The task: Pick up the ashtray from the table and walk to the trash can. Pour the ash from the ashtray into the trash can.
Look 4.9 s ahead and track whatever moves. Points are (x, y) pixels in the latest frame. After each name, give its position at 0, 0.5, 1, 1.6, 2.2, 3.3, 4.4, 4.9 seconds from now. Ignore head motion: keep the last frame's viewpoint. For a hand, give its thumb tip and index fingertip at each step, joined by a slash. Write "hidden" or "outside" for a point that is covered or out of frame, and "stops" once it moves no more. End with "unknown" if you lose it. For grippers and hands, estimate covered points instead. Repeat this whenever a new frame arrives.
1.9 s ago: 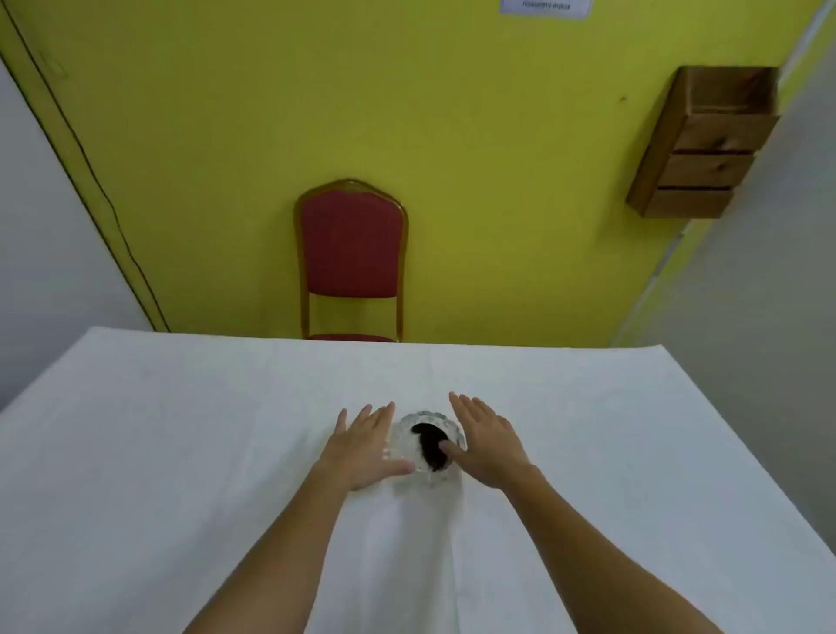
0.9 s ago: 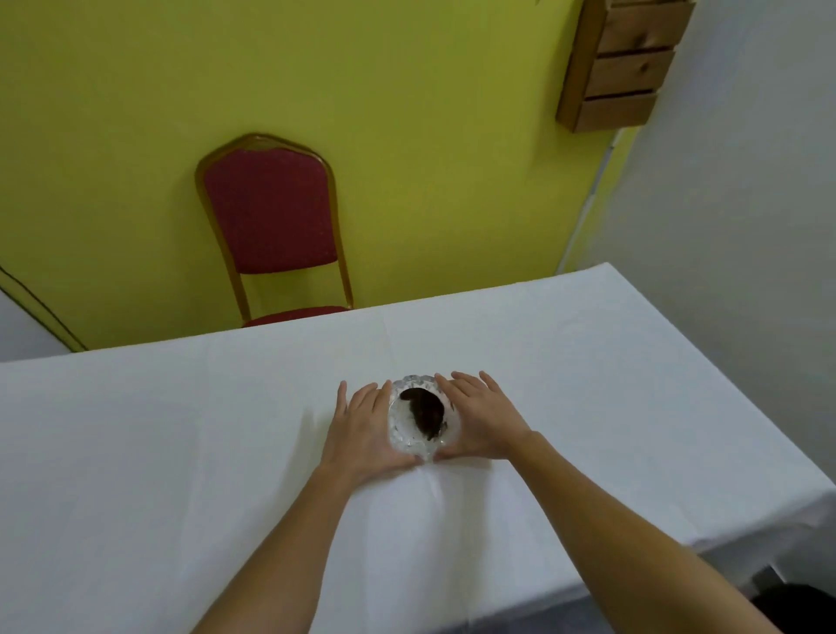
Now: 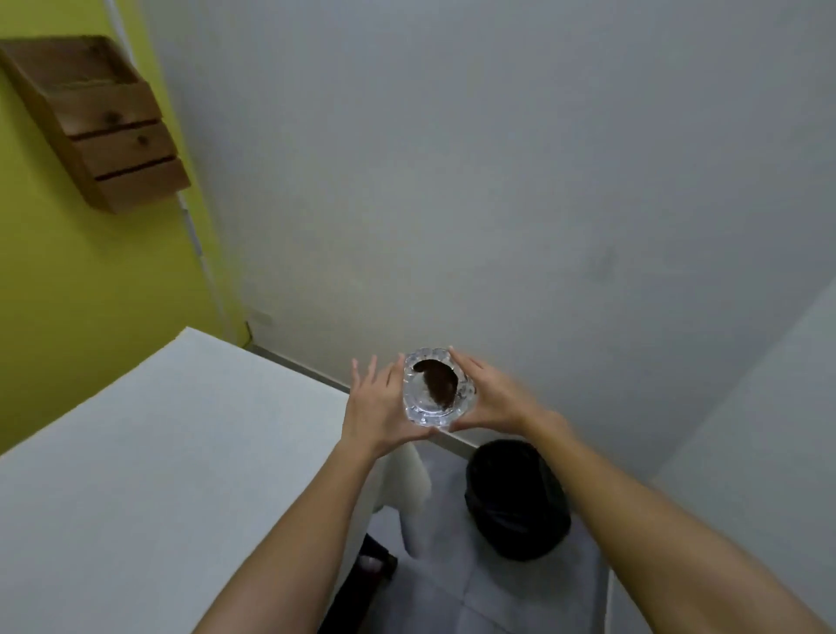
clear glass ashtray: (436, 388) (543, 418) (552, 426) (541, 458) (527, 462) stops
left hand: (445, 430)/(401, 356) (538, 451)/(516, 384) (545, 454)/(532, 402) (499, 472)/(490, 446) (501, 487)/(488, 457) (485, 483)/(475, 456) (486, 482)/(487, 454) (480, 481)/(487, 454)
right hand: (447, 429)/(452, 347) (551, 446)/(567, 394) (577, 416)/(564, 416) (559, 452)/(557, 446) (537, 463)/(537, 451) stops

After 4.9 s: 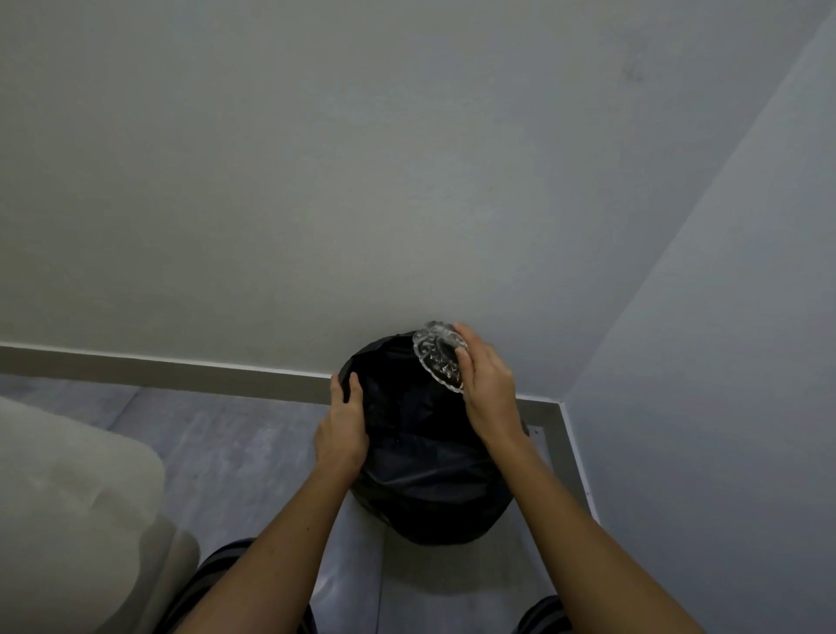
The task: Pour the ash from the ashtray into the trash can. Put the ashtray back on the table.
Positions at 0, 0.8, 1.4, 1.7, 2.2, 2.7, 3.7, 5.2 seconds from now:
clear glass ashtray: (443, 356) (443, 367) (424, 185) outside (456, 212) (440, 333) (414, 331) (434, 377)
left hand: (347, 426)/(349, 371) (344, 418)/(325, 375) (451, 224)/(377, 177) outside (365, 278)/(299, 225) (378, 436)/(323, 383) (370, 431)/(318, 384) (362, 435)/(320, 388)
right hand: (460, 349)/(455, 326) (479, 355)/(472, 353) (477, 150)/(454, 160) outside (517, 170)/(505, 187) (464, 323)/(458, 302) (438, 351)/(413, 330) (448, 373)/(462, 354)

